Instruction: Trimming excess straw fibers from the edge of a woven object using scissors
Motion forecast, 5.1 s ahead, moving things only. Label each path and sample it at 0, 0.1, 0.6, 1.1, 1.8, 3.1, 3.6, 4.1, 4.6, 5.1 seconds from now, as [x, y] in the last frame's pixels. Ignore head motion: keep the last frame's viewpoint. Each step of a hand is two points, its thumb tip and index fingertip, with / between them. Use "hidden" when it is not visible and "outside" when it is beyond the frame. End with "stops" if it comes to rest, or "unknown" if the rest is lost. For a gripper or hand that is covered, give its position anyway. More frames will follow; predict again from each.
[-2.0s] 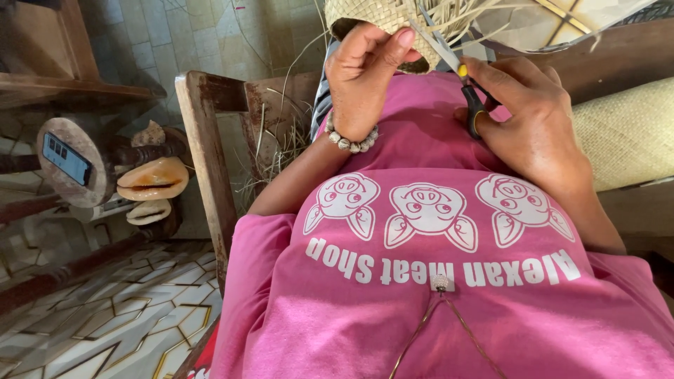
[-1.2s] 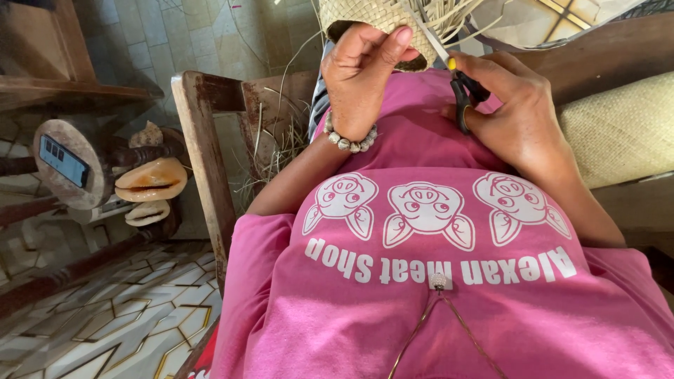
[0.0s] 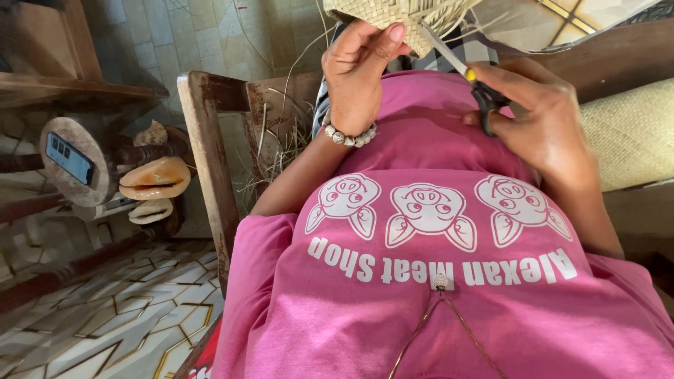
black-handled scissors with yellow pivot: [470, 76] [477, 74] [472, 75] [477, 75] [463, 75] [461, 74] [462, 71] [461, 72] [505, 59] [530, 40]
unfinished woven straw basket: [395, 13] [396, 13] [406, 16] [409, 21] [410, 21] [416, 22] [418, 19] [418, 24] [425, 21] [412, 19]
left hand: [401, 33]/[396, 45] [402, 36]/[399, 41] [411, 43]/[409, 40] [410, 40]/[402, 52] [417, 51]/[412, 50] [424, 55]/[419, 54] [423, 49]/[415, 57] [429, 56]/[420, 66] [404, 34]/[405, 33] [419, 40]/[398, 44]
right hand: [467, 114]/[471, 68] [481, 107]/[478, 67] [487, 106]/[478, 66] [490, 103]/[483, 65] [468, 107]/[468, 66] [460, 107]/[465, 65] [462, 106]/[464, 63] [453, 112]/[460, 64] [459, 107]/[502, 50] [476, 82]/[522, 26]

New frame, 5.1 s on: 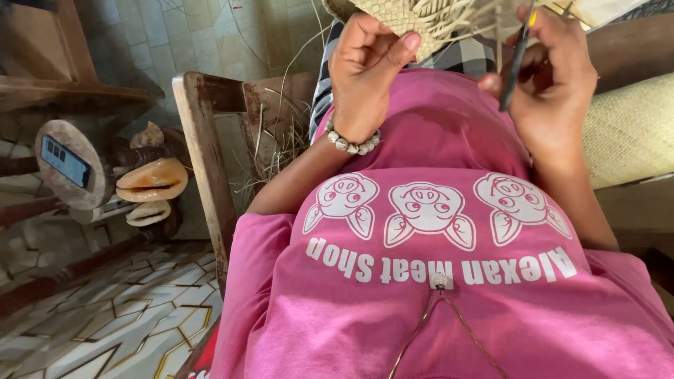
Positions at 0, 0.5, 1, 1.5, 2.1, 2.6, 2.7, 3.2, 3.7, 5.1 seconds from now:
black-handled scissors with yellow pivot: [524, 37] [498, 50] [507, 36] [517, 22] [458, 71] [461, 77] [462, 79] [461, 77] [463, 71] [451, 68]
unfinished woven straw basket: [405, 17] [399, 14] [436, 22] [417, 19] [362, 13] [358, 15] [358, 15] [371, 16] [382, 20] [375, 27]
left hand: [414, 39]/[392, 43] [408, 37]/[389, 35] [417, 38]/[385, 6] [395, 31]/[380, 32] [396, 35]/[375, 39] [398, 36]/[377, 45] [398, 37]/[376, 49] [405, 41]/[381, 51] [409, 49]/[391, 47] [417, 60]/[397, 60]
right hand: [472, 80]/[516, 23] [464, 100]/[495, 36] unknown

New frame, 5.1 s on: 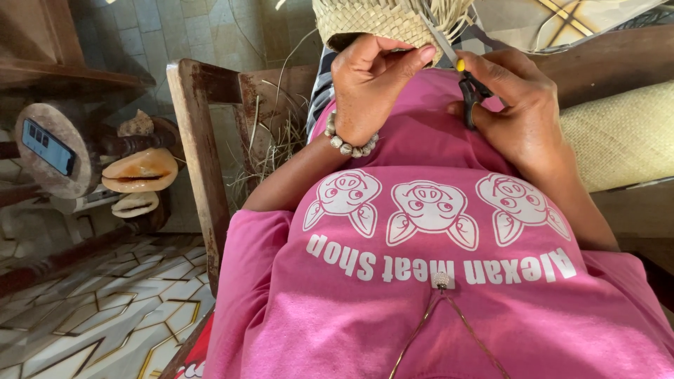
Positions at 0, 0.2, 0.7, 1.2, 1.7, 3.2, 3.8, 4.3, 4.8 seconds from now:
black-handled scissors with yellow pivot: [460, 66] [459, 65] [462, 65] [472, 69] [514, 39] hidden [515, 22] outside [508, 6]
unfinished woven straw basket: [388, 19] [387, 18] [399, 18] [411, 19] [450, 24] [483, 31] [466, 27] outside outside
left hand: [429, 56]/[408, 54] [426, 52]/[403, 52] [432, 55]/[412, 57] [432, 53]/[413, 51] [442, 56]/[420, 31] [435, 45]/[440, 8] [436, 9]/[418, 30] [454, 12]/[458, 12] [478, 36]/[466, 50]
right hand: [458, 100]/[462, 54] [454, 102]/[457, 54] [444, 108]/[460, 54] [448, 113]/[467, 54] [476, 63]/[494, 12] unknown

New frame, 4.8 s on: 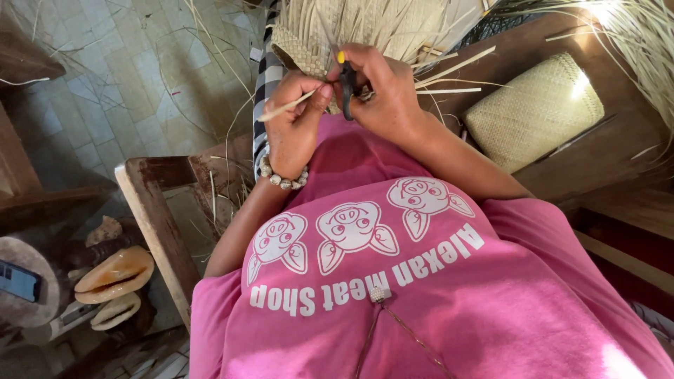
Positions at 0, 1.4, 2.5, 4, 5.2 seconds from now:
black-handled scissors with yellow pivot: [341, 60] [374, 71] [434, 39] hidden [357, 104]
unfinished woven straw basket: [363, 29] [309, 77] [280, 76] [277, 73] [283, 80]
left hand: [329, 85]/[327, 97] [332, 98]/[315, 100] [320, 98]/[310, 86] [304, 91]/[309, 98] [304, 101]/[288, 96]
right hand: [336, 82]/[340, 56] [344, 63]/[351, 72] [386, 60]/[387, 52] [482, 23]/[497, 24] [389, 117]/[354, 96]

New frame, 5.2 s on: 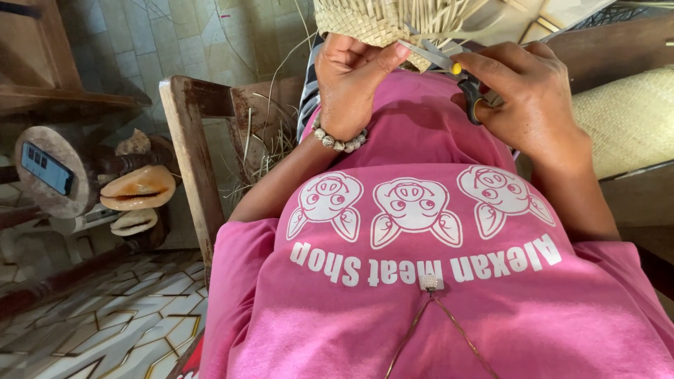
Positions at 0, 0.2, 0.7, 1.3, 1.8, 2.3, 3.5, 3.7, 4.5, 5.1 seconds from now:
black-handled scissors with yellow pivot: [456, 69] [450, 69] [443, 71] [456, 68] [483, 39] [435, 76] [438, 80] [436, 82] [434, 61] [432, 60]
unfinished woven straw basket: [388, 19] [385, 21] [381, 27] [393, 25] [415, 28] [344, 17] [347, 22] [358, 21] [371, 22] [369, 24]
left hand: [404, 51]/[386, 40] [404, 54]/[367, 65] [404, 56]/[369, 70] [402, 50]/[382, 32] [403, 44]/[391, 36] [377, 40]/[360, 41] [388, 46]/[375, 39] [392, 50]/[354, 74] [399, 55]/[384, 52] [396, 56]/[386, 49]
right hand: [486, 93]/[459, 58] [483, 100]/[454, 61] [445, 101]/[442, 67] [430, 105]/[439, 62] [440, 73]/[474, 25] [447, 102]/[436, 62] [466, 112]/[440, 73] [419, 127]/[422, 78] [428, 83]/[431, 49] [421, 85]/[430, 50]

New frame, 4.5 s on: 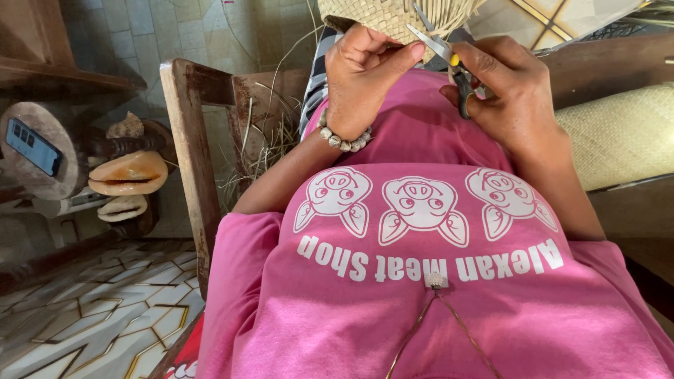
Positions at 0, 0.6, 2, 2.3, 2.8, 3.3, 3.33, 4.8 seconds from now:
black-handled scissors with yellow pivot: [453, 61] [450, 60] [462, 71] [474, 68] [455, 60] [451, 61] [451, 61] [481, 88]
unfinished woven straw basket: [395, 16] [392, 18] [390, 15] [393, 15] [398, 17] [396, 18] [396, 18] [414, 18]
left hand: [421, 52]/[406, 47] [417, 52]/[407, 45] [404, 37]/[386, 37] [408, 36]/[390, 38] [421, 50]/[398, 48] [419, 49]/[399, 48] [419, 49]/[399, 48] [408, 37]/[395, 35]
right hand: [444, 82]/[452, 48] [437, 84]/[449, 49] [484, 96]/[465, 60] [478, 93]/[476, 56] [458, 87]/[457, 43] [447, 86]/[452, 51] [446, 87]/[452, 51] [500, 115]/[483, 84]

